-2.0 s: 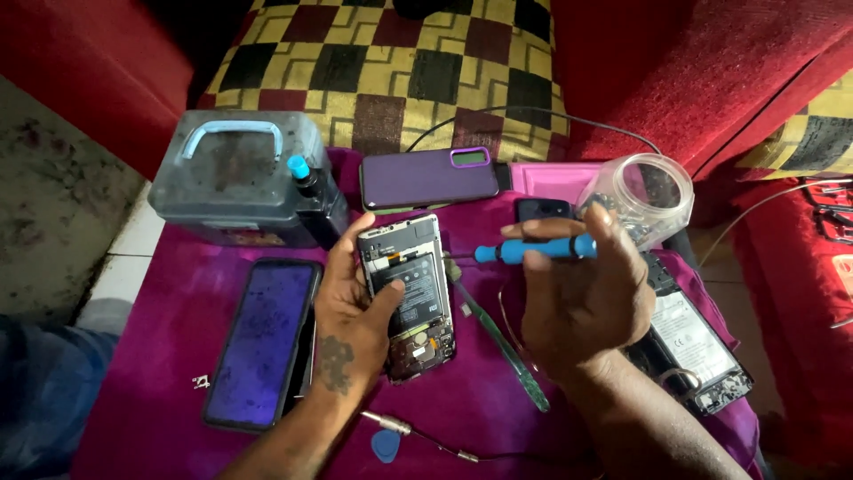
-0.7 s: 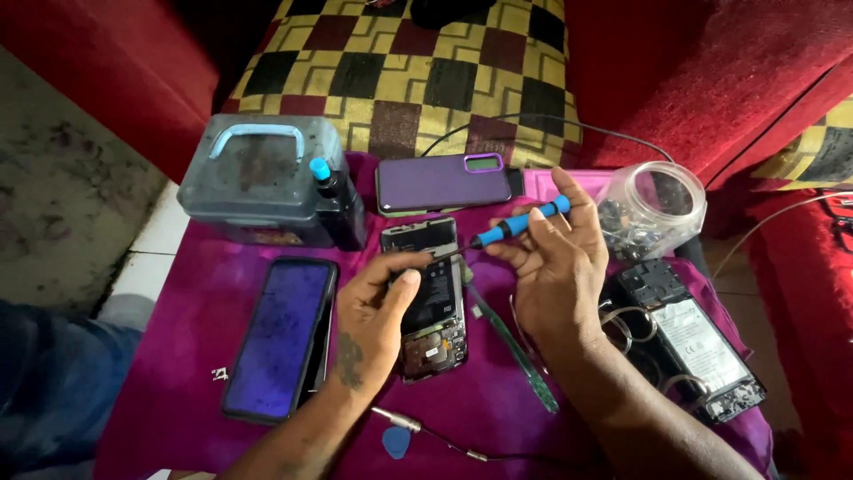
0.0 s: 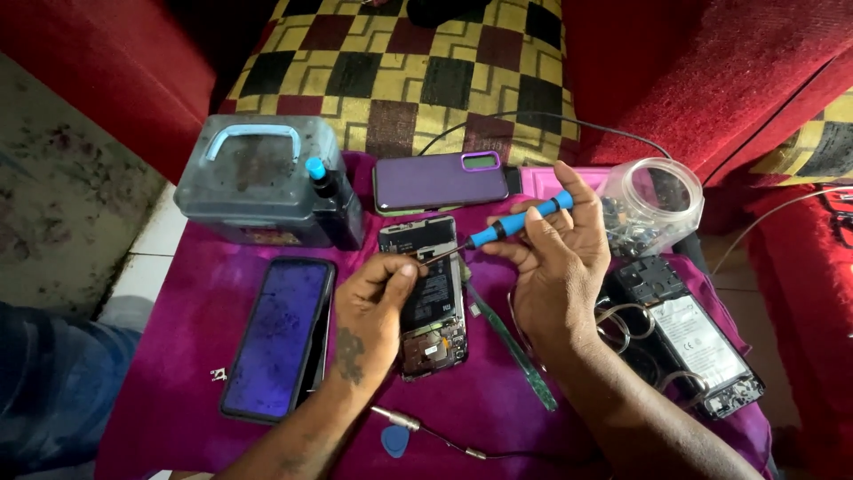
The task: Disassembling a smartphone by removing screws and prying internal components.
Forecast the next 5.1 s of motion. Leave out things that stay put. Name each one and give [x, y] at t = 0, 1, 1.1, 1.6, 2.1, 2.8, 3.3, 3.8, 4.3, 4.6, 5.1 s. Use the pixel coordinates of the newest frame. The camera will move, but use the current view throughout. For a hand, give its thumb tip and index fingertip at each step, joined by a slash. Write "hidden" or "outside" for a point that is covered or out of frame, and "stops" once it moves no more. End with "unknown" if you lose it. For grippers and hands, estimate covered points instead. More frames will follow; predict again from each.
blue precision screwdriver: [513, 224] [521, 235] [515, 231] [510, 235] [528, 239] [517, 248] stops
opened smartphone with black battery: [424, 296] [429, 300] [417, 297] [404, 301] [436, 308] stops
left hand: [412, 269]/[421, 274] [413, 266]/[418, 259] [400, 267]/[403, 258] [377, 270]/[383, 264] [415, 274]/[421, 270] [424, 268]/[431, 269] [426, 269]/[431, 268] [417, 266]/[432, 266] [426, 270]/[432, 266] stops
right hand: [529, 211]/[555, 166] [537, 234]/[574, 185] [538, 239]/[550, 194] [524, 226]/[552, 176] [541, 233]/[568, 186] [531, 251]/[567, 203] [533, 243]/[566, 205] [531, 240]/[573, 193] [534, 242]/[572, 195] [527, 249]/[564, 212] [532, 248]/[570, 205]

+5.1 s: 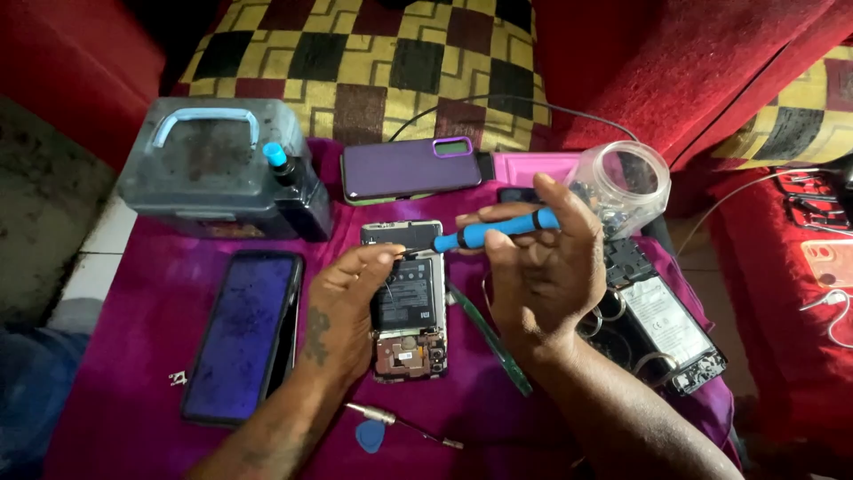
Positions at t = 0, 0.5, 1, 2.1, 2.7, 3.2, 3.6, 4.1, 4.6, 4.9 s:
blue precision screwdriver: [486, 232] [497, 222] [514, 191] [499, 224] [494, 229] [487, 232] [487, 232] [491, 225] [491, 227] [493, 240]
left hand: [390, 259]/[396, 249] [380, 255]/[397, 251] [390, 267]/[389, 242] [390, 267]/[384, 237] [392, 269]/[383, 238] [393, 268]/[386, 240] [393, 270]/[385, 242] [393, 269]/[385, 243] [391, 270]/[365, 219] [391, 269]/[358, 211]
right hand: [498, 233]/[536, 186] [505, 221]/[552, 167] [523, 179]/[562, 130] [507, 225]/[555, 186] [500, 233]/[538, 201] [497, 235]/[533, 215] [494, 236]/[534, 205] [501, 223]/[540, 189] [503, 225]/[539, 193] [515, 234]/[560, 217]

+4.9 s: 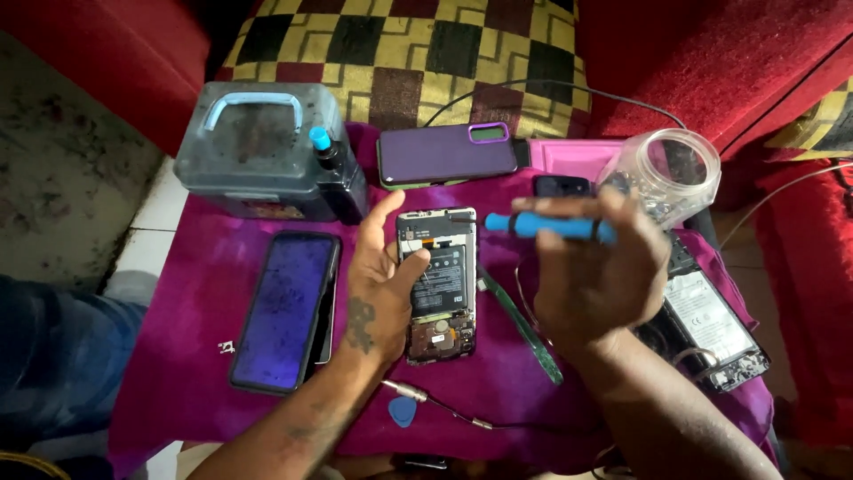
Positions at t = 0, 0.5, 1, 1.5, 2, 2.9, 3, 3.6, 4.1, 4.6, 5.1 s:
blue precision screwdriver: [540, 227] [524, 264] [524, 260] [517, 255] [513, 248] [502, 260] [501, 260] [514, 262] [539, 203] [530, 199] [533, 197]
left hand: [430, 252]/[398, 196] [421, 247]/[411, 217] [422, 251]/[414, 217] [423, 249]/[416, 217] [426, 252]/[419, 216] [428, 253]/[421, 218] [428, 253]/[420, 218] [429, 253]/[421, 214] [421, 247]/[421, 208] [421, 245]/[441, 245] [426, 247]/[439, 246]
right hand: [561, 222]/[612, 205] [531, 267]/[570, 276] [534, 263]/[580, 264] [527, 263]/[566, 257] [519, 254]/[548, 244] [510, 268]/[502, 270] [506, 270]/[498, 270] [525, 266]/[569, 267] [553, 202]/[603, 131] [540, 194]/[583, 129] [543, 192]/[588, 127]

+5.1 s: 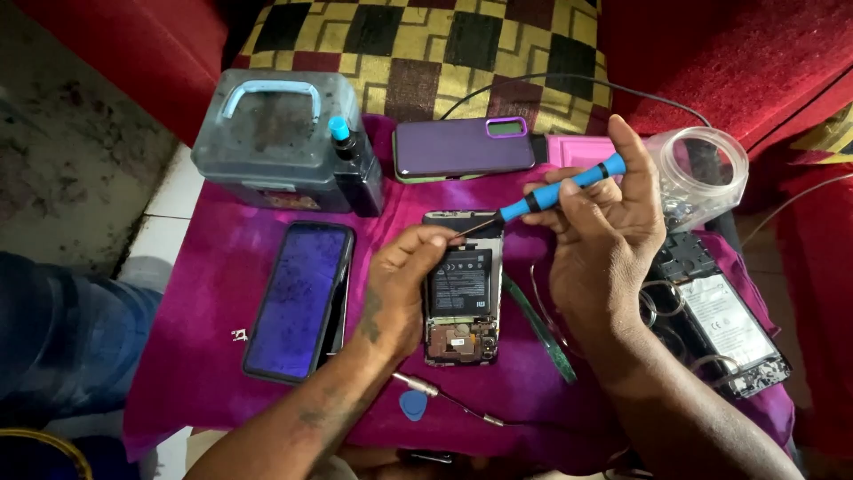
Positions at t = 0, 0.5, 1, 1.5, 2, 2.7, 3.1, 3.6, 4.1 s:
blue precision screwdriver: [553, 192] [559, 190] [559, 204] [556, 206] [553, 208] [553, 210] [547, 221] [555, 212] [553, 218]
right hand: [565, 187]/[613, 121] [572, 184]/[625, 118] [569, 201]/[631, 135] [569, 204]/[621, 147] [565, 205]/[616, 149] [564, 207]/[614, 153] [556, 219]/[603, 180] [567, 207]/[620, 158] [564, 218]/[616, 169]

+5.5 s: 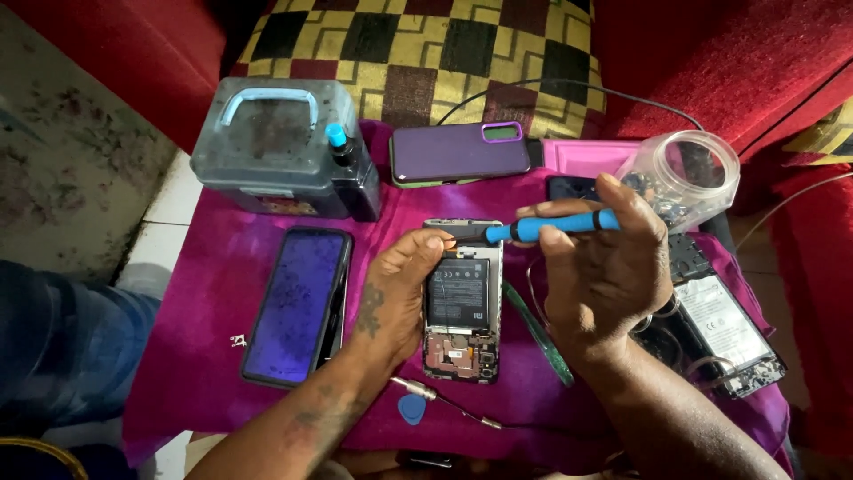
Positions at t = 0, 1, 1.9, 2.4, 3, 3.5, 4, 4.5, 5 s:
blue precision screwdriver: [544, 227] [537, 228] [542, 228] [543, 225] [544, 226] [542, 228] [539, 230] [543, 227] [564, 210]
left hand: [440, 242]/[448, 244] [440, 244]/[446, 246] [447, 247]/[454, 247] [451, 249]/[456, 245] [453, 251]/[456, 248] [454, 252]/[457, 247] [453, 253]/[457, 245] [450, 248]/[461, 240] [445, 259]/[450, 230]
right hand: [550, 228]/[597, 188] [548, 222]/[588, 187] [550, 216]/[598, 176] [550, 217]/[597, 175] [552, 216]/[594, 175] [544, 218]/[585, 172] [545, 224]/[582, 185] [550, 216]/[591, 177] [581, 196]/[628, 146]

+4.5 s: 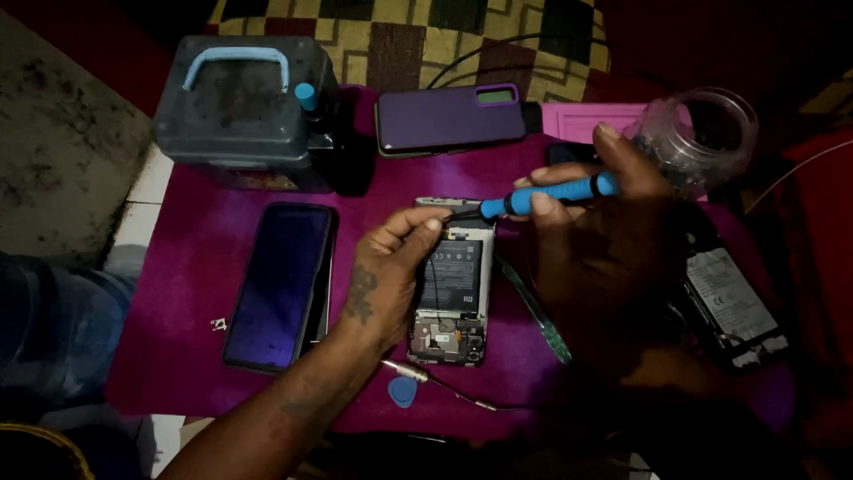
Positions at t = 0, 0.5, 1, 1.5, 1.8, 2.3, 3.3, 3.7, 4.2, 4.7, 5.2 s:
blue precision screwdriver: [540, 197] [563, 177] [567, 152] [567, 162] [540, 206] [516, 221] [510, 221] [506, 222] [497, 232] [490, 242] [472, 240]
opened smartphone with black battery: [450, 280] [450, 280] [451, 280] [450, 281] [452, 279] [454, 280] [454, 280] [453, 281] [455, 282] [451, 289] [452, 298]
left hand: [438, 224]/[450, 215] [433, 236]/[439, 204] [432, 237]/[411, 187] [429, 225]/[425, 194] [426, 226]/[427, 196] [429, 225]/[431, 196] [429, 226]/[431, 199] [430, 226]/[431, 197] [431, 225]/[433, 198] [430, 221]/[431, 205] [437, 229]/[443, 208]
right hand: [547, 184]/[595, 137] [583, 161]/[640, 99] [588, 138]/[629, 70] [585, 148]/[653, 72] [553, 201]/[611, 142] [527, 222]/[574, 171] [520, 220]/[556, 173] [516, 224]/[551, 179] [500, 239]/[524, 206] [498, 251]/[490, 222] [482, 252]/[457, 214]

